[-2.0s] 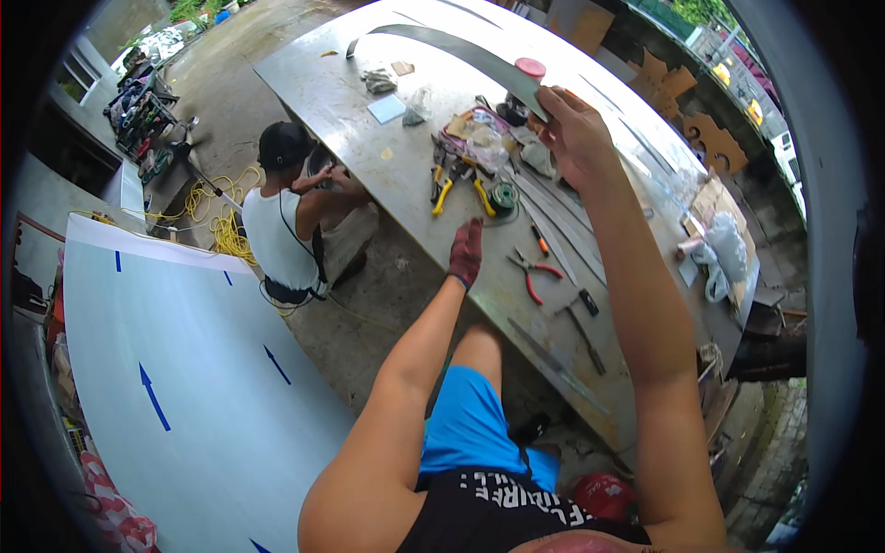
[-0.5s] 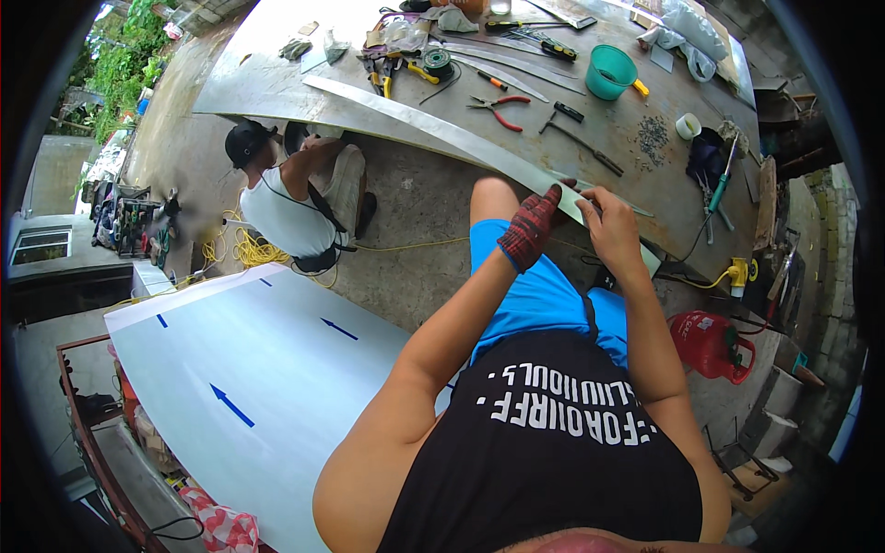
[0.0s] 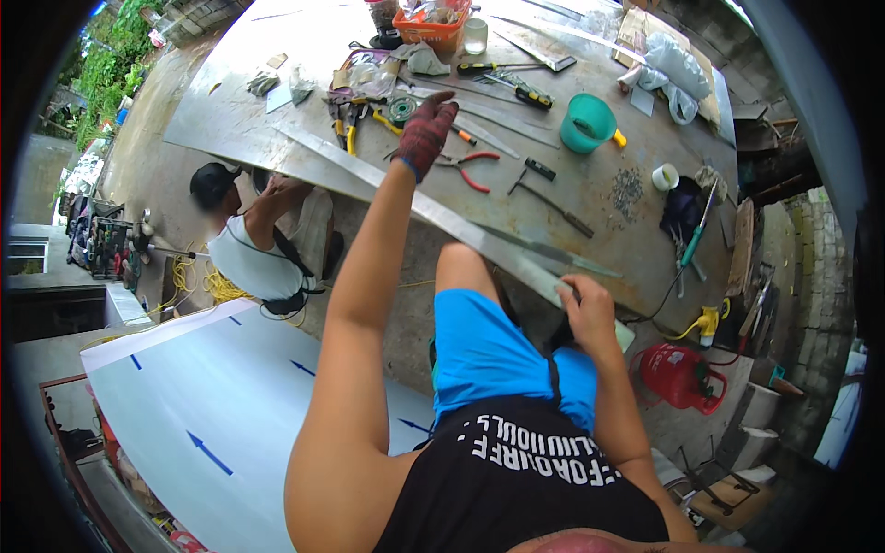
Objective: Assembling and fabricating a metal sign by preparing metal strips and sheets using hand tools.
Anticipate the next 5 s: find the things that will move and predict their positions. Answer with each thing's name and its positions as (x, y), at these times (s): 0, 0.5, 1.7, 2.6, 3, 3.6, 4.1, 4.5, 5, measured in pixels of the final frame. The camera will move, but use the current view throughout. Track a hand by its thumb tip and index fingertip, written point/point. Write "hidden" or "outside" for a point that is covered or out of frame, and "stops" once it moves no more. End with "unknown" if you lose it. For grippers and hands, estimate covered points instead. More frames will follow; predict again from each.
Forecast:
long shiny metal strip: (449, 221) (447, 236) (430, 225) (393, 206) (410, 216) (451, 245) (434, 261) (442, 286) (447, 295)
white rag: (422, 58) (417, 59) (393, 226) (454, 242) (426, 216) (448, 233) (379, 202) (333, 189) (301, 209)
left hand: (454, 108)/(452, 97) (444, 75)/(436, 69) (398, 234)/(406, 219) (456, 220)/(469, 208) (429, 209)/(440, 200) (440, 221)/(453, 214) (368, 194)/(384, 192) (331, 181)/(332, 176) (281, 200)/(291, 186)
right hand: (562, 290)/(566, 282) (555, 311)/(560, 304) (550, 303)/(555, 298) (514, 296)/(528, 268) (515, 306)/(528, 297) (514, 323)/(522, 314) (550, 369)/(561, 362) (579, 401)/(591, 393) (597, 422)/(607, 410)

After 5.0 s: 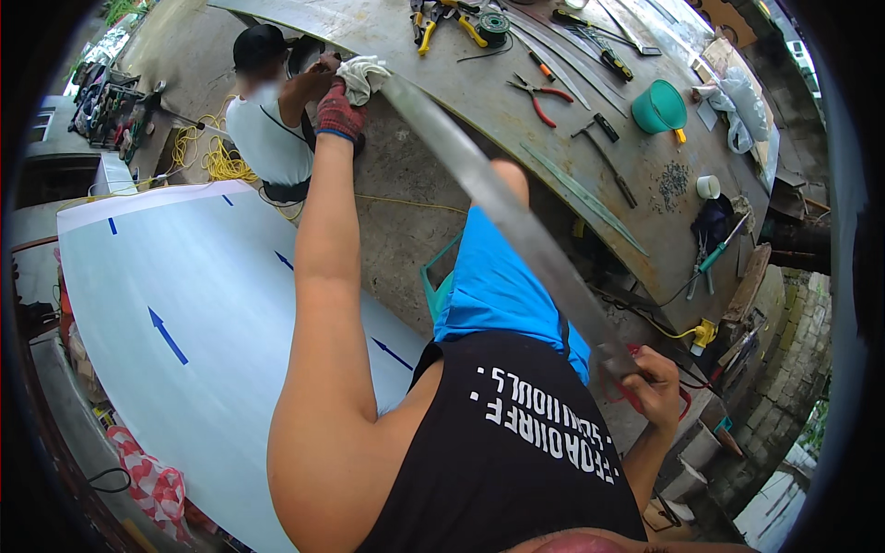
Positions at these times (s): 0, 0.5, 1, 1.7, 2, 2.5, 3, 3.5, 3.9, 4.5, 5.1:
long shiny metal strip: (498, 205) (525, 123) (513, 178) (503, 209) (572, 175) (655, 160) (645, 142) (531, 128) (526, 160) (528, 140) (508, 118)
white rag: (361, 76) (468, 122) (515, 141) (403, 72) (392, 71) outside (533, 38) stops
left hand: (332, 70)/(346, 60) (421, 112)/(452, 100) (494, 135)/(505, 134) (378, 68)/(385, 69) (370, 57)/(381, 52) outside (517, 46)/(509, 38) (523, 142)/(548, 139) (519, 149)/(524, 126) (529, 124)/(520, 96) (493, 70)/(490, 67)
right hand: (617, 379)/(625, 371) (598, 303)/(605, 303) (567, 294)/(574, 289) (615, 375)/(620, 370) (648, 396)/(649, 387) (661, 377)/(660, 368) (653, 342)/(653, 337) (588, 270)/(592, 266) (562, 249)/(567, 227) (581, 324)/(617, 270) (594, 278)/(597, 261)

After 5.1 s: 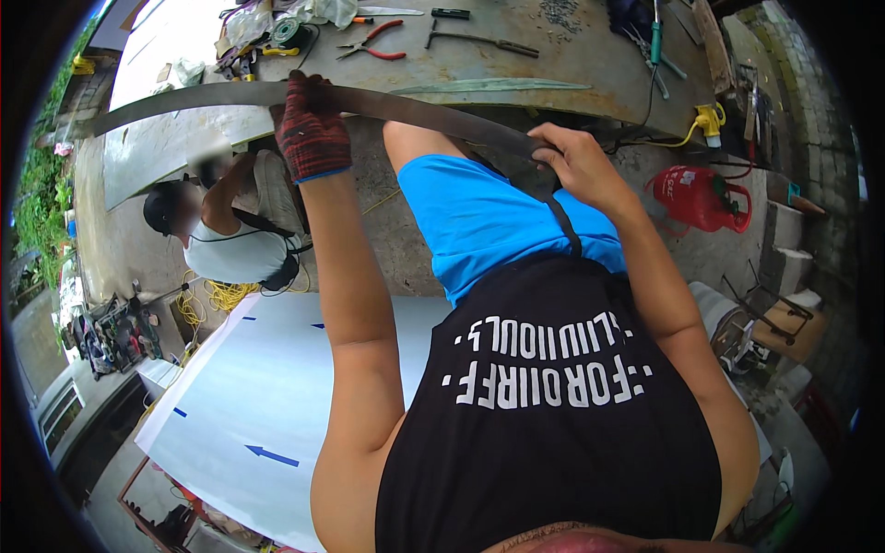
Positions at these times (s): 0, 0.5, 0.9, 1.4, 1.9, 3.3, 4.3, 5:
long shiny metal strip: (332, 98) (414, 125) (431, 122) (447, 96) (434, 89) (409, 77) (224, 86) (177, 116)
left hand: (292, 75)/(292, 74) (296, 124)/(301, 105) (256, 106)/(263, 98) (271, 105)/(280, 99) (403, 116)/(369, 70) (554, 109)/(511, 13) (321, 119)/(332, 90) (292, 170)/(290, 132)
right hand: (539, 153)/(529, 135) (492, 163)/(486, 120) (451, 141)/(445, 110) (433, 104)/(433, 99) (412, 101)/(404, 78) (482, 91)/(490, 73) (383, 62)/(372, 33) (386, 60)/(382, 40)

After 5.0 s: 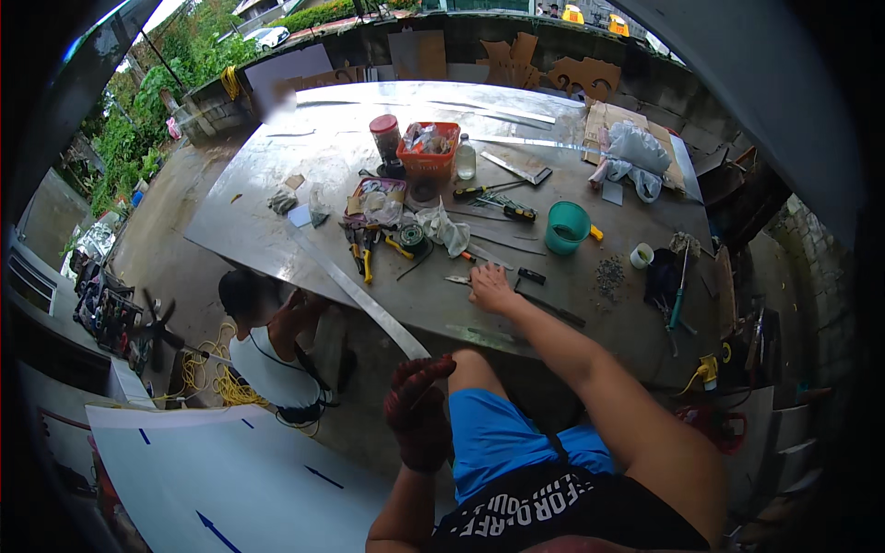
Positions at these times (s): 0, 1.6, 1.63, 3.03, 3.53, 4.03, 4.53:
long shiny metal strip: (366, 301) (378, 360) (378, 360) (447, 314) (444, 313) (436, 309) (435, 308)
red-handled long-nose pliers: (466, 281) (483, 402) (482, 401) (525, 397) (529, 394) stops
left hand: (430, 385)/(440, 365) (466, 421)/(463, 404) (467, 421)/(463, 404) (530, 308)/(520, 301) (530, 313)/(528, 304) (532, 329)/(531, 323) (535, 316)/(535, 312)
right hand: (474, 297)/(476, 278) (507, 376)/(500, 370) (507, 376)/(500, 369) (535, 395)/(497, 416) (536, 393)/(502, 412) (530, 380)/(498, 398) (538, 386)/(501, 403)

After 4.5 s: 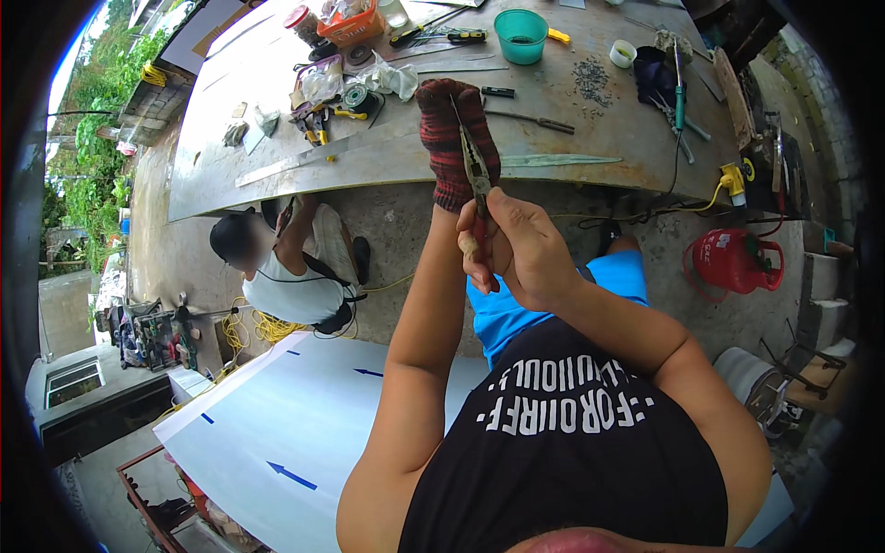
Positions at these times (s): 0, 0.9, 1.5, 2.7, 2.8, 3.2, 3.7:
long shiny metal strip: (362, 142) (378, 135) (383, 143) (382, 154) (384, 154) (384, 155) (394, 151)
red-handled long-nose pliers: (480, 191) (504, 189) (532, 190) (560, 206) (561, 206) (561, 207) (584, 225)
left hand: (486, 115)/(482, 109) (499, 100)/(496, 94) (522, 121)/(521, 109) (547, 140)/(557, 124) (547, 140)/(556, 125) (553, 149)/(559, 123) (566, 168)/(568, 143)
right hand: (503, 190)/(463, 223) (524, 190)/(487, 221) (545, 193)/(510, 220) (568, 196)/(535, 213) (567, 195)/(534, 213) (570, 194)/(538, 214) (585, 216)/(551, 223)

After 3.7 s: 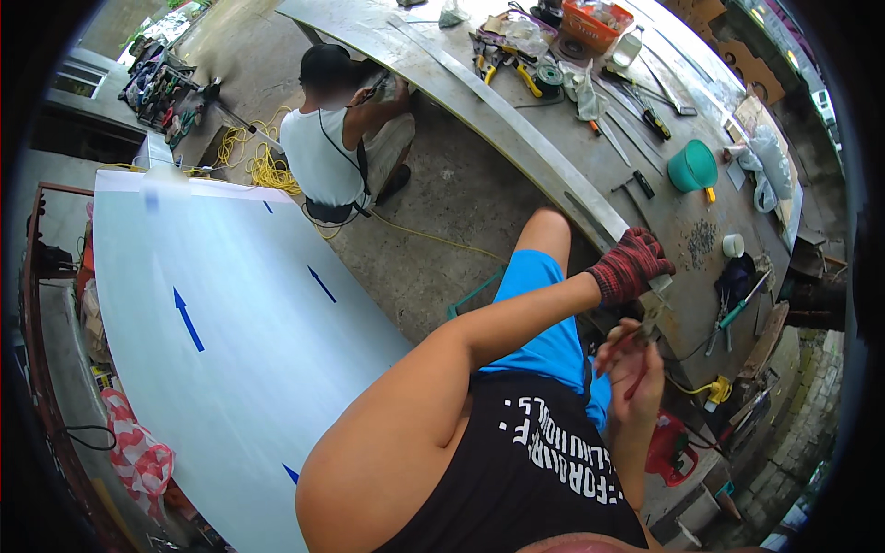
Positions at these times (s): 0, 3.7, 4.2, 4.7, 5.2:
long shiny metal strip: (536, 142) (653, 202) (653, 202) (558, 160) (572, 168)
red-handled long-nose pliers: (643, 339) (672, 222) stops
left hand: (651, 285)/(670, 272) (620, 537)/(706, 531) (423, 39)/outside (551, 226)/(553, 224) (580, 233)/(578, 234)

